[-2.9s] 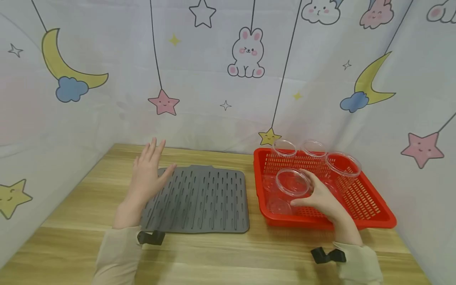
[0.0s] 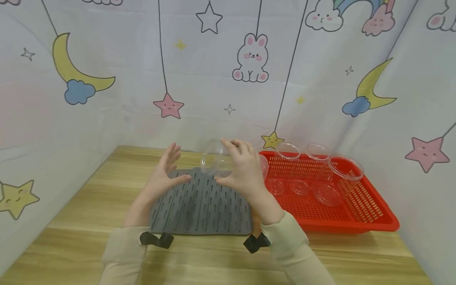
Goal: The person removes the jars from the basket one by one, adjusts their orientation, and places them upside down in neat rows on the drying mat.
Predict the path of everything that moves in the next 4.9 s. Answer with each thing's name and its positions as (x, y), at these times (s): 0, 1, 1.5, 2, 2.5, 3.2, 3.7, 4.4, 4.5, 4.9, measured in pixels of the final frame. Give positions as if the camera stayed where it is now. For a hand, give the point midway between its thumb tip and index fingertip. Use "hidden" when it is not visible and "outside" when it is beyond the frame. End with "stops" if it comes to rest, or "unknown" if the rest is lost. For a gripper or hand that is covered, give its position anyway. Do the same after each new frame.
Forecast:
wide clear plastic jar: (234, 162) (216, 170) (208, 168) (201, 161) (201, 161) (200, 159) (195, 156) (178, 162) (176, 163) (174, 168)
left hand: (180, 159) (188, 163) (182, 160) (174, 156) (174, 156) (173, 157) (164, 158) (157, 159) stops
right hand: (215, 158) (194, 172) (193, 168) (228, 149) (224, 158) (217, 157) (208, 152) (181, 153) (178, 154) (174, 157)

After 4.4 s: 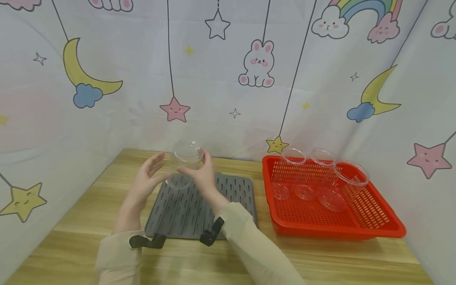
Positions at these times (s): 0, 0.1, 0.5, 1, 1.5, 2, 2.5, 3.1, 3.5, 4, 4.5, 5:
left hand: (164, 162) (164, 162) (162, 163) (161, 163) (159, 164) (159, 164) (157, 169) (158, 175) (157, 178) stops
right hand: (187, 156) (185, 158) (180, 160) (180, 160) (185, 158) (216, 153) (289, 149) (349, 158) (355, 170) (349, 176) (341, 175) (341, 175)

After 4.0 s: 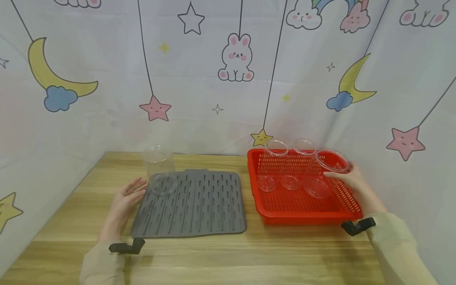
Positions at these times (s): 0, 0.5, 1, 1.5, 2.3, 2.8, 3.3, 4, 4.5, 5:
wide clear plastic jar: (325, 174) (324, 173) (323, 173) (326, 173) (347, 148) (326, 120) (272, 131) (238, 158) (227, 169) (223, 171)
left hand: (141, 182) (140, 182) (139, 182) (138, 182) (131, 167) (138, 157) (160, 156) (189, 163) (193, 165) (194, 168)
right hand: (331, 165) (323, 164) (323, 164) (325, 163) (347, 134) (323, 113) (266, 125) (219, 157) (205, 172) (203, 176)

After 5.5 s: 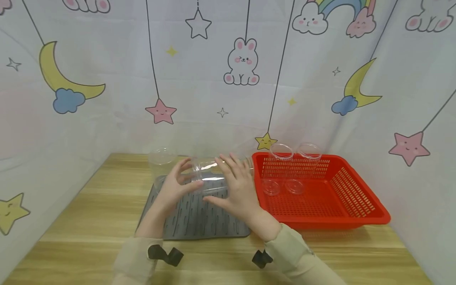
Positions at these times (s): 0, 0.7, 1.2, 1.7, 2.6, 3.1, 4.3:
wide clear plastic jar: (222, 175) (210, 162) (215, 160) (217, 161) (208, 158) (209, 158) (204, 170)
left hand: (193, 168) (183, 163) (186, 164) (188, 165) (174, 167) (150, 170) (145, 183)
right hand: (208, 177) (244, 157) (235, 162) (233, 159) (227, 154) (220, 152) (207, 163)

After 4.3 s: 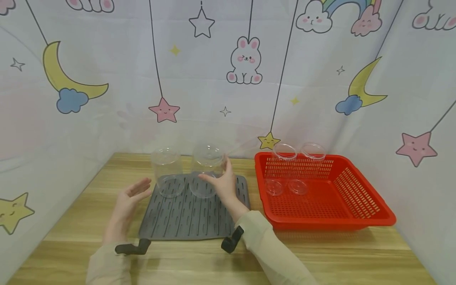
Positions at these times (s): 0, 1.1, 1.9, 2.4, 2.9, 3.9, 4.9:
right hand: (210, 163) (206, 163) (220, 156) (258, 148) (311, 136) (307, 155) (303, 158)

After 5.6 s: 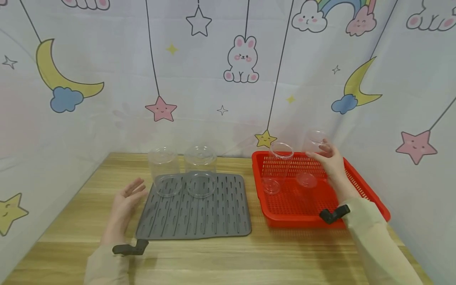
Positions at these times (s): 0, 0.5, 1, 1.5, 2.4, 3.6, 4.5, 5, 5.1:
slim clear plastic jar: (312, 159) (316, 140) (283, 132) (256, 149) (232, 172) (216, 163) (219, 160) (224, 157) (227, 156)
left hand: (142, 182) (135, 166) (159, 158) (188, 163) (204, 170) (185, 165) (186, 164) (185, 164) (182, 163)
right hand: (311, 144) (307, 128) (277, 125) (237, 145) (209, 174) (246, 149) (238, 154) (243, 149) (246, 149)

